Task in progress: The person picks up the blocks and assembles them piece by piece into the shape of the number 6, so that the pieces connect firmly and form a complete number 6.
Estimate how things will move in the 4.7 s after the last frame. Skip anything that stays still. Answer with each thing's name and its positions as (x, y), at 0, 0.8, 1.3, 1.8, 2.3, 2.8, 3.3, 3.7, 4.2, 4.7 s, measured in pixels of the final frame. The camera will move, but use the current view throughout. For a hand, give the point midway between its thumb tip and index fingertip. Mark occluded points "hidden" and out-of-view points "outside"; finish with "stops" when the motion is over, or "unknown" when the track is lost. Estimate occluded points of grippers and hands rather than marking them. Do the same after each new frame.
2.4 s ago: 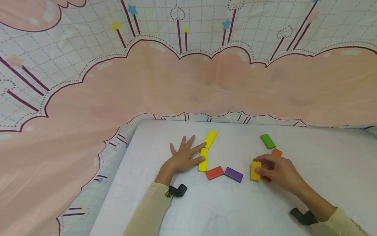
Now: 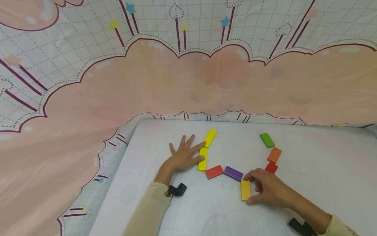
dark red block: (271, 169) (271, 169) (271, 169) (271, 169) (271, 169) (271, 169) (269, 171) (268, 173) (266, 175) (265, 175)
right hand: (241, 191) (241, 189) (240, 189) (241, 188) (246, 181) (260, 172) (268, 169) (266, 173) (264, 174) (262, 171)

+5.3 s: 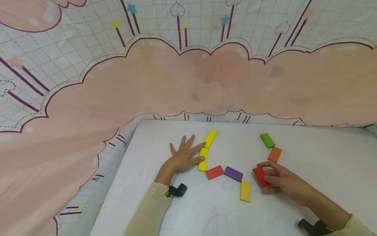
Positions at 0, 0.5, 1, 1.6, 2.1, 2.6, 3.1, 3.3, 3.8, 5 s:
dark red block: (262, 177) (253, 178) (249, 180) (241, 187) (236, 198) (233, 203) stops
right hand: (256, 171) (245, 173) (241, 181) (237, 187) (233, 197) (231, 204) (232, 203) (234, 203) (233, 203) (240, 186)

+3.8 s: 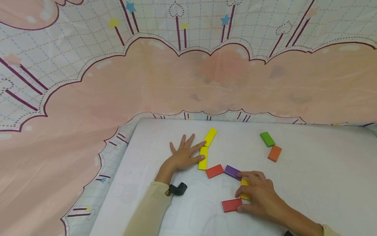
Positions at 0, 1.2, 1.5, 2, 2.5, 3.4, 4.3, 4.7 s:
right hand: (232, 205) (239, 188) (239, 188) (236, 191) (231, 205) (233, 204) (238, 192) (256, 162)

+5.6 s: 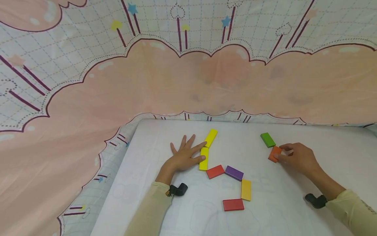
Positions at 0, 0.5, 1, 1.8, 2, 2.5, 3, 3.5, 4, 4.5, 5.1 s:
orange block: (275, 155) (275, 153) (270, 155) (247, 165) (240, 169) (223, 181) (213, 192) (211, 195) (212, 197) stops
right hand: (275, 153) (274, 151) (267, 152) (242, 161) (235, 165) (218, 176) (207, 188) (204, 192) (204, 193) stops

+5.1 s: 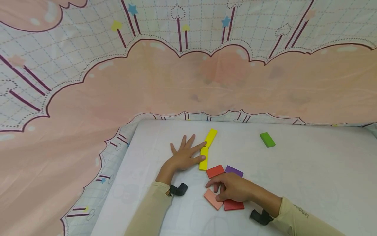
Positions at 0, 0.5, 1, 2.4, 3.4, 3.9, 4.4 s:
green block: (267, 140) (267, 140) (267, 140) hidden (267, 140) (267, 141) (255, 146)
right hand: (206, 195) (207, 196) (207, 195) (251, 136) (261, 135) (261, 136) (249, 141)

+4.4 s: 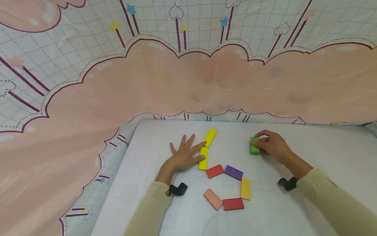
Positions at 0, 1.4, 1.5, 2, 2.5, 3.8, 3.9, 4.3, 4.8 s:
green block: (254, 146) (217, 169) (215, 171) (207, 176) (203, 179) (201, 181) (201, 182) (201, 182) hidden
right hand: (249, 140) (214, 163) (211, 165) (204, 171) (199, 175) (198, 181) stops

